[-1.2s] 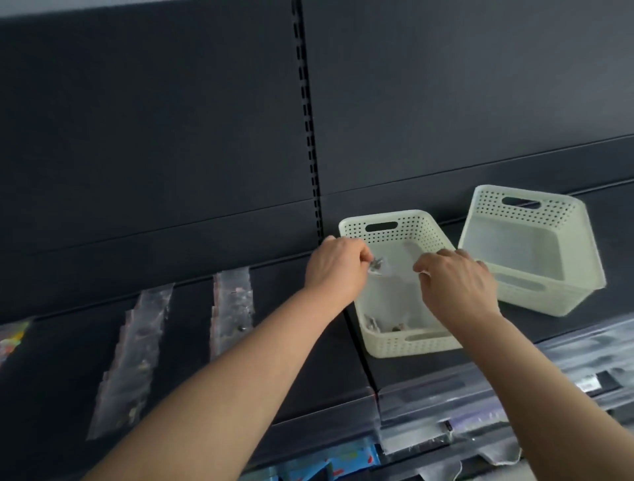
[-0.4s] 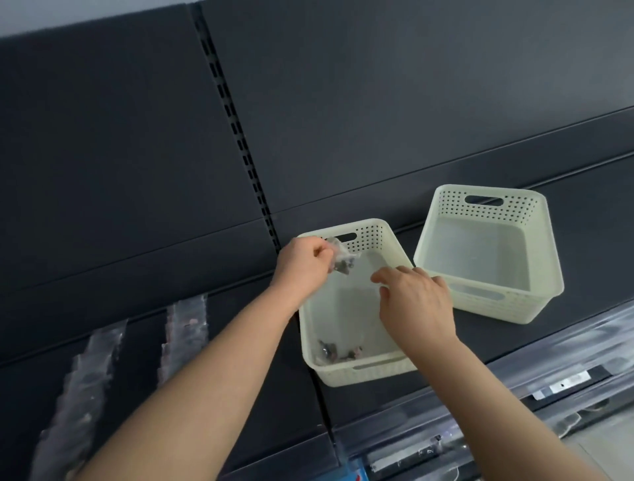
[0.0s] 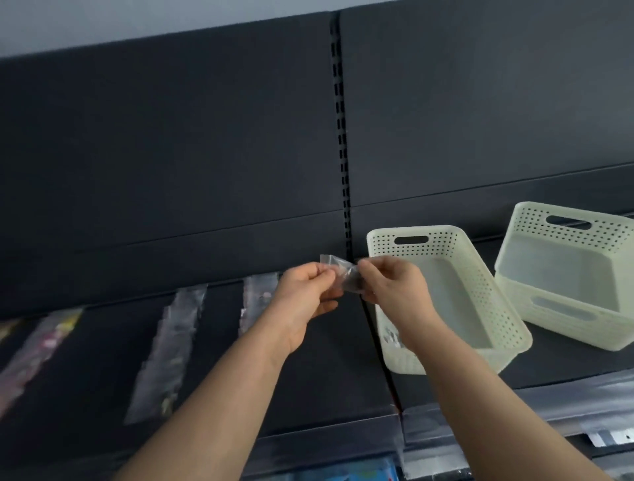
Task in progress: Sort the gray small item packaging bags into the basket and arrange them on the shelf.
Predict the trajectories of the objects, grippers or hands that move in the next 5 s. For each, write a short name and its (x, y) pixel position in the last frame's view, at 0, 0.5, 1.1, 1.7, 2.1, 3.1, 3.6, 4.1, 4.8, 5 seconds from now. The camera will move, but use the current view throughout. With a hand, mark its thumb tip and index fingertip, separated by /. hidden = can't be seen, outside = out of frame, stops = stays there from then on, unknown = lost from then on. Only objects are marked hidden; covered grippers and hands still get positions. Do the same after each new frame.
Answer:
small clear zip bag with gray items: (342, 273) (267, 305) (246, 372) (250, 367) stops
small clear zip bag with gray and pink items: hidden hidden hidden hidden hidden (407, 286) (315, 305) (256, 321) (242, 335) (238, 342)
left hand: (332, 272)/(345, 271) (260, 302)/(268, 302) (240, 366)/(236, 372) (251, 340)/(240, 335) (357, 296)/(361, 290) (400, 281)/(400, 267) (306, 306)/(302, 310) (246, 323)/(250, 309) (227, 337)/(237, 336) (228, 337)/(237, 340)
right hand: (361, 261)/(354, 268) (285, 304)/(296, 292) (267, 367)/(273, 343) (290, 334)/(287, 320) (418, 301)/(404, 290) (416, 268)/(413, 260) (331, 297)/(325, 291) (293, 325)/(300, 307) (256, 347)/(257, 337) (254, 338)/(250, 345)

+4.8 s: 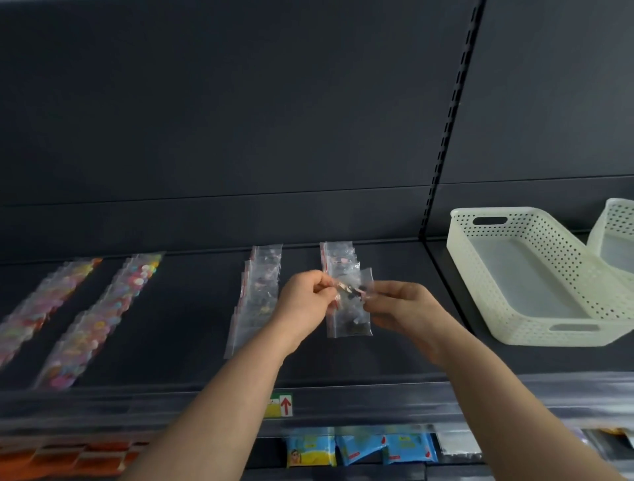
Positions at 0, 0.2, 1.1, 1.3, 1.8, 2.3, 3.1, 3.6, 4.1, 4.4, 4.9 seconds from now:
small clear zip bag with gray and pink items: (353, 288) (350, 293) (349, 328) (359, 319) (359, 319) hidden hidden hidden hidden hidden hidden
small clear zip bag with gray items: (496, 312) (496, 312) (496, 312) (496, 312) (496, 312) (499, 314) (466, 255) (392, 300) (352, 334) stops
left hand: (329, 290)/(340, 290) (331, 290)/(340, 294) (341, 319)/(318, 301) (354, 297)/(345, 286) (519, 274)/(524, 266) (510, 307)/(509, 301) (461, 269)/(457, 264) (370, 304)/(375, 310) (342, 345)/(330, 335) (340, 339)/(321, 318) (336, 324)/(322, 311)
right hand: (362, 301)/(360, 293) (361, 293)/(357, 298) (363, 322)/(371, 303) (402, 295)/(396, 286) (567, 280)/(546, 271) (575, 281)/(553, 276) (488, 255)/(485, 248) (405, 310)/(402, 302) (375, 344)/(372, 327) (373, 338)/(366, 323) (371, 332)/(370, 293)

